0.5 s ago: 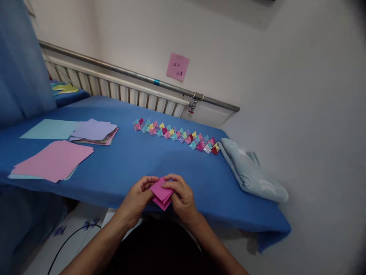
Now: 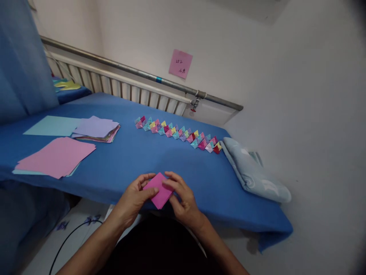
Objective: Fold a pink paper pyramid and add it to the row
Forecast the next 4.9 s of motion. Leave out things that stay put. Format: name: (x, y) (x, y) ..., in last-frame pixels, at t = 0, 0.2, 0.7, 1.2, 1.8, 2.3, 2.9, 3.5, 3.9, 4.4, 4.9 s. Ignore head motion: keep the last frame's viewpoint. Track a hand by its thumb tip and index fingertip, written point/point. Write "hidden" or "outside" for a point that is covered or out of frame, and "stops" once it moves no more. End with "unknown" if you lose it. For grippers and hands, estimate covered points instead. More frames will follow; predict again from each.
magenta folded origami paper: (160, 190) (158, 190) (158, 205) (155, 201) (163, 189) stops
left hand: (162, 187)/(157, 175) (160, 189)/(156, 176) (162, 187)/(158, 194) (157, 179)/(154, 187) (159, 189)/(157, 183) (156, 189)/(162, 190) (156, 195)/(161, 188) (155, 188)/(157, 187) (153, 185)/(153, 186) (154, 182)/(151, 184) (154, 182)/(162, 180)
right hand: (172, 195)/(162, 184) (174, 186)/(169, 177) (163, 193)/(164, 200) (161, 196)/(163, 200) (168, 187)/(169, 178) (169, 186)/(167, 180) (169, 198)/(164, 188) (171, 189)/(167, 187) (172, 186)/(169, 188) (170, 182)/(171, 187) (170, 183)/(172, 184)

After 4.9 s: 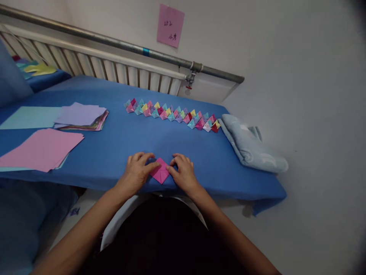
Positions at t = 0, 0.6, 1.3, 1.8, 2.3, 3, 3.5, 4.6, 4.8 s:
magenta folded origami paper: (161, 171) (159, 173) (157, 170) (157, 171) (158, 170) (158, 171) (158, 171) (160, 154) (163, 154)
left hand: (151, 166)/(159, 163) (150, 169)/(161, 167) (148, 175)/(154, 172) (152, 168)/(151, 169) (152, 166)/(151, 168) (154, 166)/(155, 166) (147, 175)/(159, 170) (160, 155)/(150, 157) (160, 157)/(152, 161)
right hand: (168, 166)/(170, 166) (164, 169)/(157, 170) (161, 172)/(156, 171) (160, 168)/(159, 171) (160, 167)/(161, 171) (160, 167)/(155, 165) (160, 165)/(156, 162) unknown

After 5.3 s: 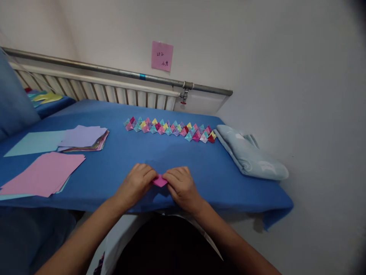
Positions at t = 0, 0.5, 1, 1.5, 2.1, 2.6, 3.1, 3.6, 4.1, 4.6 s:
magenta folded origami paper: (160, 181) (160, 190) (160, 185) stops
left hand: (154, 178)/(157, 180) (154, 197)/(159, 189) (152, 191)/(154, 190) (152, 186)/(149, 190) (152, 184)/(148, 190) (153, 184)/(150, 186) (154, 194)/(161, 190) (159, 191)/(161, 185) (159, 187)/(159, 183) (157, 186)/(156, 182)
right hand: (167, 180)/(160, 179) (167, 195)/(161, 189) (168, 188)/(165, 188) (167, 184)/(169, 188) stops

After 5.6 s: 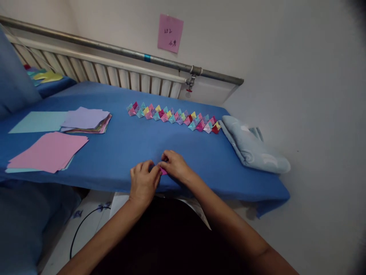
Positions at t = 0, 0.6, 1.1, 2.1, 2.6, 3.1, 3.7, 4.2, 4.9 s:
magenta folded origami paper: (162, 170) (160, 171) (160, 169) (165, 169) (166, 155) (162, 149) (159, 149) (158, 151) (162, 158)
left hand: (159, 171)/(159, 168) (157, 182)/(159, 173) (161, 183)/(165, 174) (161, 169)/(161, 171) (160, 159)/(161, 159) (157, 153)/(158, 153) (157, 152)/(156, 157) (158, 156)/(157, 161) (149, 153)/(152, 152)
right hand: (160, 163)/(162, 162) (160, 162)/(162, 163) (169, 170)/(171, 163) (182, 169)/(182, 164) (164, 160)/(166, 158) (161, 152)/(160, 152) stops

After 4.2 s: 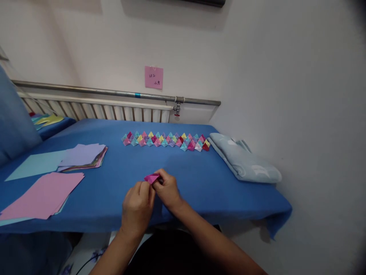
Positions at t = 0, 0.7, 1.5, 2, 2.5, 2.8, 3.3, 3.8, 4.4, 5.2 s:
magenta folded origami paper: (152, 180) (155, 186) (154, 192) (149, 200) (143, 201) (144, 201) (143, 201) (143, 201) (142, 204) (152, 207)
left hand: (151, 185)/(151, 189) (142, 183)/(145, 181) (148, 188)/(150, 197) (146, 188)/(147, 199) (143, 191)/(143, 197) (144, 193)/(144, 198) (140, 189)/(138, 201) (143, 200)/(143, 199) (140, 194)/(141, 203) (144, 209)/(152, 207)
right hand: (153, 179)/(151, 180) (153, 180)/(153, 180) (155, 190)/(150, 188) (151, 195)/(144, 193) (155, 196)/(148, 189) (144, 205)/(146, 204) (146, 205)/(150, 209) (148, 206)/(148, 209) (146, 209)/(151, 214) (157, 201)/(154, 201)

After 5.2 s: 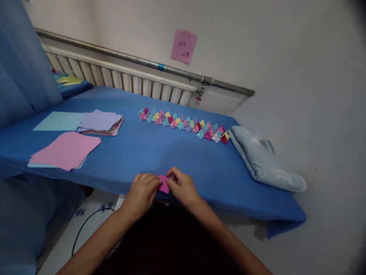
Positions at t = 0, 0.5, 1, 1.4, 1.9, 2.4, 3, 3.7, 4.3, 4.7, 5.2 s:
magenta folded origami paper: (164, 184) (164, 185) (164, 184) (164, 183) (164, 183) (163, 184) (163, 183) (165, 169) (169, 172) (164, 180) (164, 177)
left hand: (157, 184)/(164, 184) (159, 186)/(164, 186) (160, 190)/(163, 184) (159, 185)/(161, 184) (159, 179)/(155, 183) (158, 179)/(157, 179) (157, 179)/(167, 176) (167, 176)/(160, 174) (166, 170)/(167, 173) (159, 183)/(163, 180) (160, 182)/(161, 180)
right hand: (169, 179)/(166, 179) (172, 190)/(163, 184) (170, 189)/(164, 184) (170, 183)/(166, 183) (168, 177)/(168, 180) (167, 177)/(170, 180) (177, 176)/(177, 171) (168, 174)/(165, 172) (172, 174)/(165, 171) (169, 186)/(163, 181) (170, 181)/(167, 182)

